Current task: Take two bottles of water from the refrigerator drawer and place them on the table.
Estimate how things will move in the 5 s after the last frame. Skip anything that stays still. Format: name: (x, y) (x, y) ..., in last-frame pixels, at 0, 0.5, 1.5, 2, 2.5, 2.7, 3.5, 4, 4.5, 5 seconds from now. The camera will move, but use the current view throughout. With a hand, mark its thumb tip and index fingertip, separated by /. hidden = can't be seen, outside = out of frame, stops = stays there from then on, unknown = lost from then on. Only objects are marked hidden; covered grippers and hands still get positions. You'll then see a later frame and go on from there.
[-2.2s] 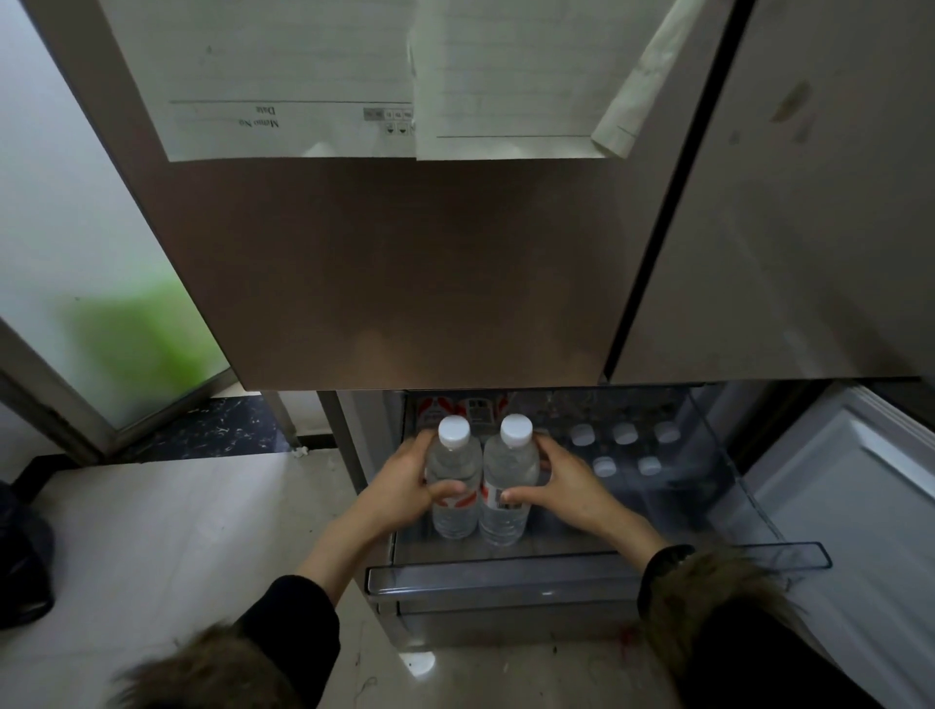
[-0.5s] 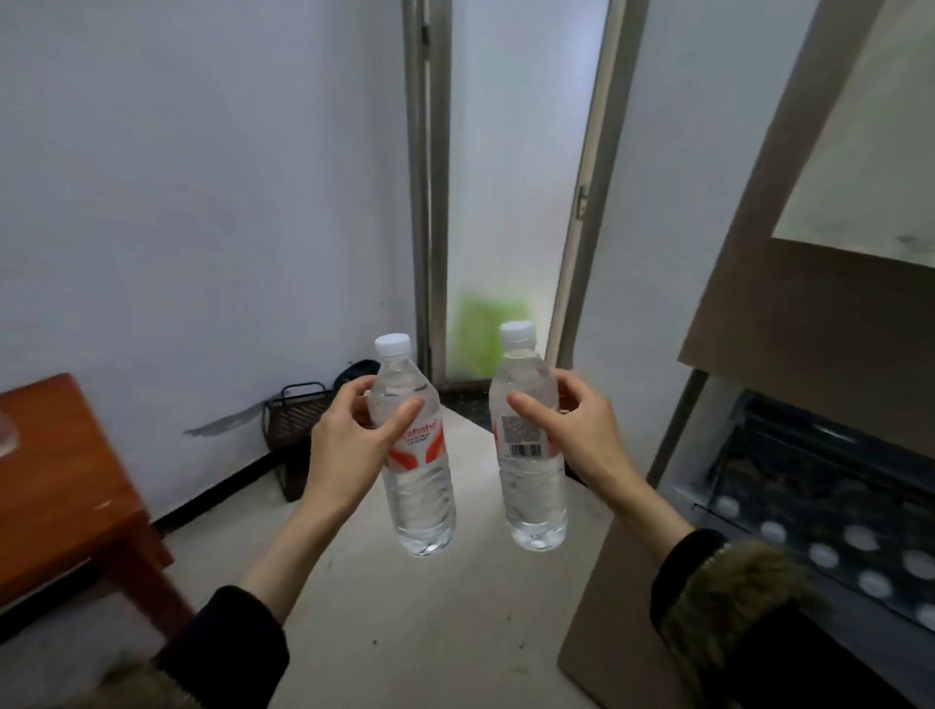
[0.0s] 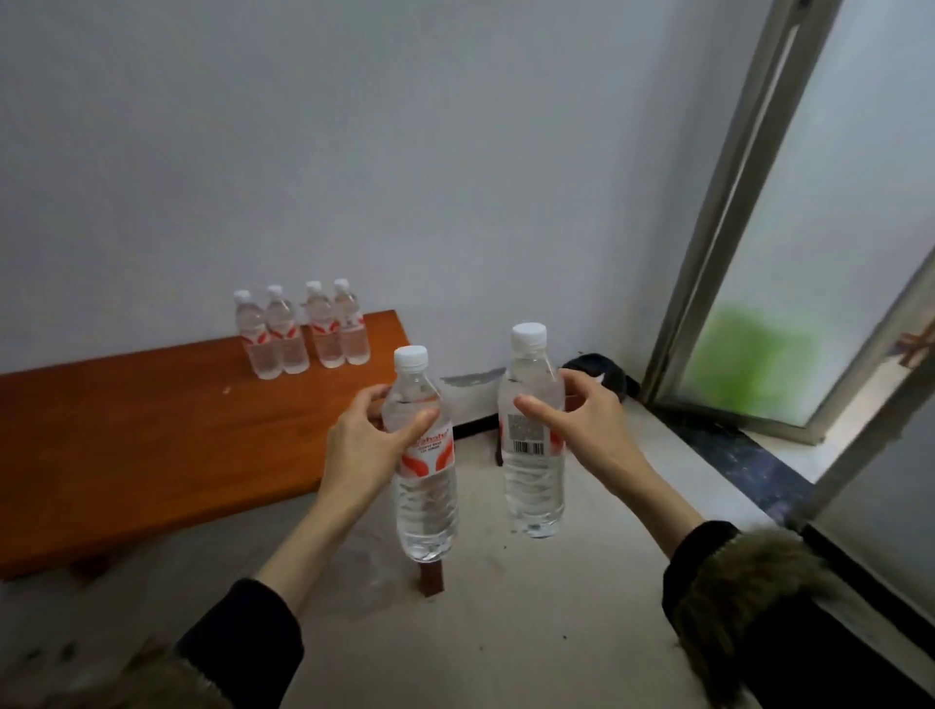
clear water bottle with red label: (421, 459) (253, 384) (224, 323) (232, 318) (232, 319) (229, 318) (195, 287) hidden hidden hidden
clear water bottle with red label: (532, 434) (333, 365) (267, 327) (269, 324) (265, 323) (264, 323) (223, 284) hidden hidden hidden
left hand: (430, 407)/(395, 379) (273, 368)/(246, 350) (249, 333)/(232, 320) (252, 331)/(243, 315) (247, 333)/(235, 317) (249, 332)/(233, 318) (351, 255)/(359, 211) (612, 390)/(653, 318) outside outside
right hand: (515, 398)/(533, 375) (326, 355)/(349, 335) (265, 336)/(277, 320) (267, 334)/(282, 317) (268, 332)/(284, 322) (267, 332)/(285, 323) (375, 268)/(406, 223) (703, 458)/(821, 387) outside unknown

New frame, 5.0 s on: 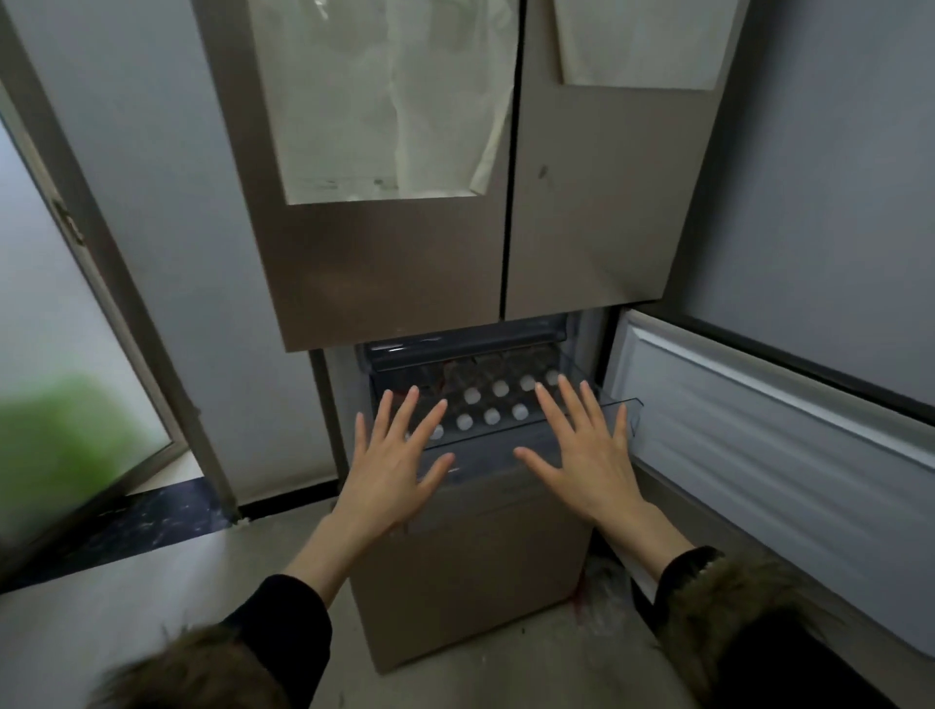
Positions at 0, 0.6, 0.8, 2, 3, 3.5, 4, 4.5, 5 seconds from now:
clear water bottle with red label: hidden (471, 377) (471, 377) (460, 376) (486, 393) (476, 397) (471, 398) (469, 364) (443, 403)
clear water bottle with red label: (467, 383) (467, 383) (467, 383) (498, 386) (515, 400) (505, 406) (503, 405) (516, 360) (497, 378)
left hand: (454, 451)/(443, 393) (488, 395)/(466, 371) (471, 394)/(452, 383) (469, 387)/(459, 396) (484, 367)/(466, 368) (484, 400)/(456, 375) (482, 398)/(452, 380) (479, 362)/(443, 339) (438, 365)/(375, 352)
right hand: (516, 443)/(540, 376) (539, 389)/(545, 353) (520, 383)/(523, 370) (500, 403)/(505, 397) (512, 366)/(521, 360) (508, 408)/(496, 372) (501, 407)/(499, 382) (512, 359)/(515, 326) (479, 351)/(477, 320)

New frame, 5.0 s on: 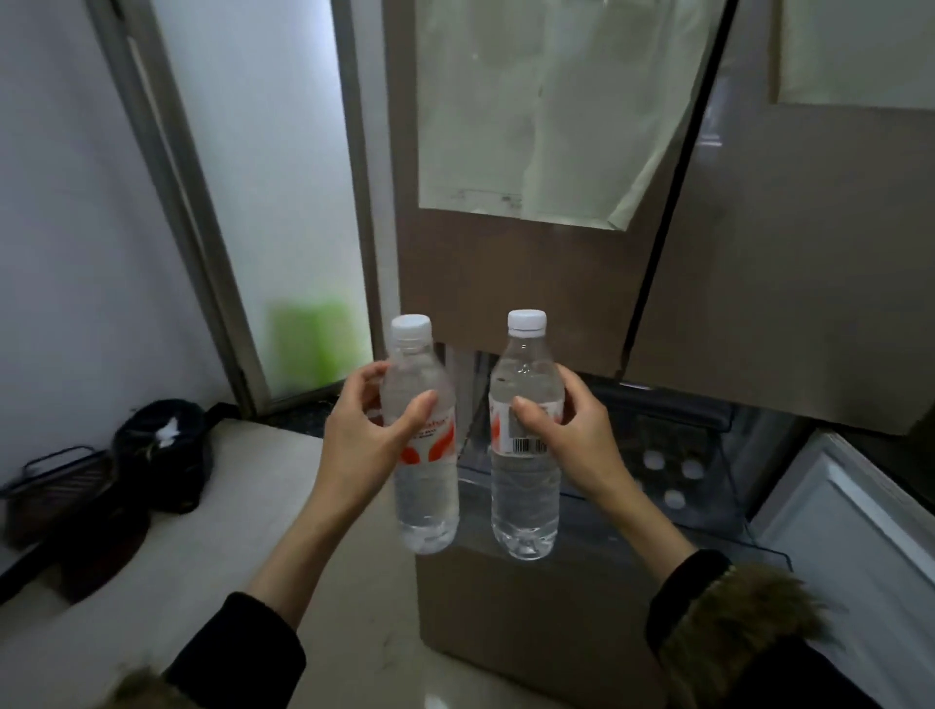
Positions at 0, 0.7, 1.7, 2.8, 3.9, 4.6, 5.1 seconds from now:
clear water bottle with red label: (422, 437) outside outside outside outside outside hidden
clear water bottle with red label: (526, 437) outside outside outside outside outside hidden
left hand: (434, 397)/(402, 361) outside outside outside outside outside outside
right hand: (511, 401)/(523, 367) outside outside outside outside outside outside

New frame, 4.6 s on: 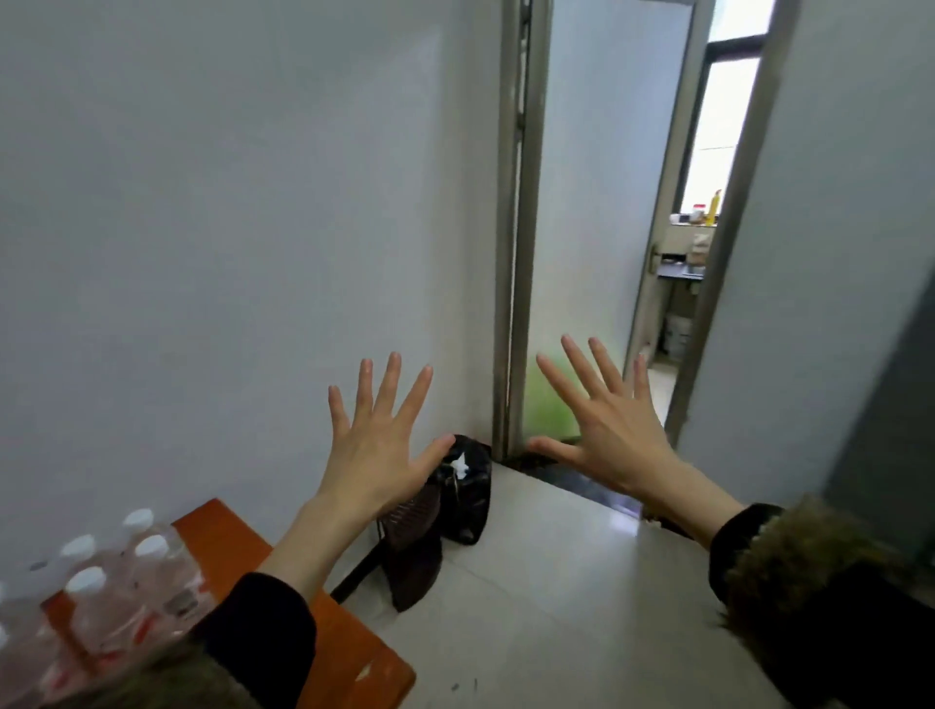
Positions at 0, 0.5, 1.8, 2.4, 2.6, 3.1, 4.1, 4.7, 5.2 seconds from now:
left hand: (451, 436)/(424, 359) outside/(908, 409) outside outside outside outside outside outside outside
right hand: (529, 438)/(541, 346) outside outside outside outside outside outside outside outside

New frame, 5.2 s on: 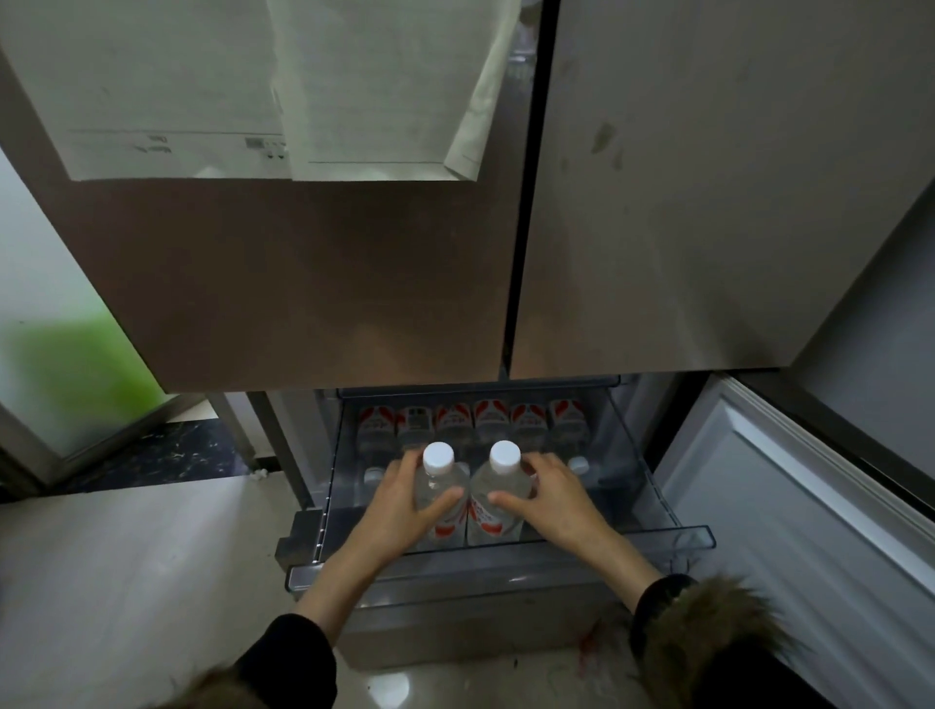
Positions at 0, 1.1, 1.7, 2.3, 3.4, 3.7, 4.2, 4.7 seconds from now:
clear water bottle with red label: (440, 497) (386, 483) outside hidden hidden hidden hidden hidden
clear water bottle with red label: (498, 496) (470, 488) outside hidden hidden hidden hidden hidden
left hand: (464, 490)/(439, 449) (409, 489)/(366, 424) outside unknown
right hand: (485, 494)/(510, 452) (453, 499)/(473, 426) outside unknown

